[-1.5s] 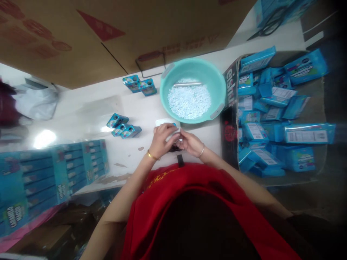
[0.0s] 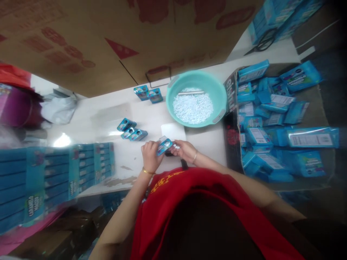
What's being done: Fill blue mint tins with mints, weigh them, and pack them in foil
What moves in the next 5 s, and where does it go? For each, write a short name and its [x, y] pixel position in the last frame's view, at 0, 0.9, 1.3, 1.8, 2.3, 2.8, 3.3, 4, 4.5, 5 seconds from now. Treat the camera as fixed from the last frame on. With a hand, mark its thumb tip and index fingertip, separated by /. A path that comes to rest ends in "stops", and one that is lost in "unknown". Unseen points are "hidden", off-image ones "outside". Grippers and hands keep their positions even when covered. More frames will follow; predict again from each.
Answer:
blue mint tin: [164, 146] [141, 147] stops
blue mint tin: [155, 95] [155, 95] [154, 96] [152, 98] [173, 133] stops
handful of white mints: [177, 147] hidden hidden hidden hidden [194, 149] hidden hidden [191, 117] [193, 123]
left hand: [164, 150]/[161, 143] [142, 150]/[134, 143] [153, 100]/[153, 94] [152, 101]/[151, 95] [172, 136]/[173, 128] [155, 164]/[156, 162] [155, 161]/[155, 160] [153, 162]/[153, 162] [155, 162]/[155, 161] [155, 166]/[155, 165]
right hand: [174, 142]/[171, 144] [159, 145]/[159, 146] [171, 131]/[172, 136] [189, 113]/[189, 116] [195, 127]/[195, 126] [191, 143]/[193, 145] [171, 132]/[173, 133] [178, 114]/[174, 112] [187, 114]/[189, 114] unknown

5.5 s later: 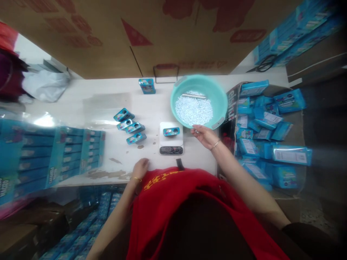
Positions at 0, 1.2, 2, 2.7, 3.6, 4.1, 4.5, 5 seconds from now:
blue mint tin: [171, 131] [172, 131] [175, 135] [164, 138] [139, 144] stops
blue mint tin: [147, 86] [147, 86] [147, 86] [147, 86] [147, 86] [160, 112] [173, 132] [172, 132]
handful of white mints: [196, 132] [186, 142] [185, 143] [184, 143] [188, 133] [197, 126] [202, 138] [195, 150]
left hand: [149, 162]/[149, 161] [172, 136]/[171, 124] [173, 142]/[177, 135] [166, 142]/[163, 135] [148, 96]/[143, 83] [161, 113]/[160, 107] [171, 137]/[171, 125] [156, 159]/[157, 156]
right hand: [194, 128]/[194, 127] [187, 135]/[183, 138] [186, 135]/[183, 135] [183, 138]/[180, 139] [187, 126]/[185, 129] [196, 121]/[195, 122] [201, 132]/[198, 134] [195, 147]/[194, 147]

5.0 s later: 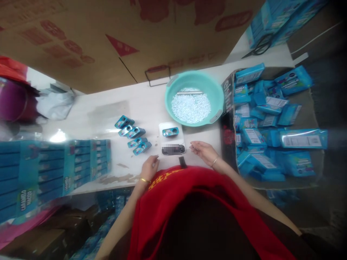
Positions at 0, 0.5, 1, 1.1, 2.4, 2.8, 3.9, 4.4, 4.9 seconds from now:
handful of white mints: [193, 147] [177, 131] [176, 128] [177, 127] [182, 124] hidden hidden hidden hidden
left hand: [158, 160]/[159, 157] [160, 154]/[161, 151] [167, 143]/[164, 133] [171, 142]/[167, 131] [157, 155]/[158, 153] [157, 158]/[158, 157] stops
right hand: [192, 144]/[192, 144] [175, 132]/[173, 131] [176, 129]/[173, 127] [182, 127]/[179, 126] [181, 124]/[180, 124] [174, 130]/[171, 129] [177, 123]/[175, 122] [191, 120]/[189, 117] [176, 130]/[173, 129]

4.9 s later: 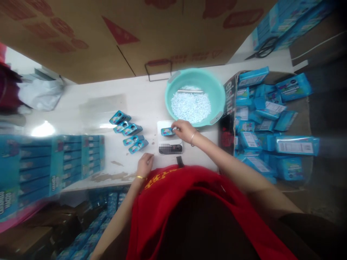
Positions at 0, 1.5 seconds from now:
left hand: [153, 157]/[155, 157] [171, 131]/[169, 132]
right hand: [176, 130]/[172, 129] [185, 141]/[182, 140]

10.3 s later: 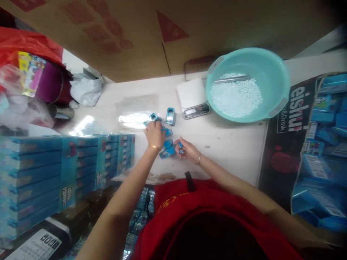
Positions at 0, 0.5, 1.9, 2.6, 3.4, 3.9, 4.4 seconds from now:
handful of small blue caps: [181, 150] hidden [186, 133] [174, 137] [171, 141] hidden hidden
left hand: [165, 131]/[161, 128] [166, 132]/[158, 118] [178, 115]/[172, 116] [171, 136]/[173, 135] [158, 127]/[154, 129] [165, 136]/[164, 134] [162, 135]/[164, 130]
right hand: [180, 136]/[175, 143] [168, 142]/[167, 132] [184, 125]/[182, 128] [174, 128]/[173, 136] [170, 131]/[167, 136] [163, 128]/[159, 127] [162, 126]/[157, 125]

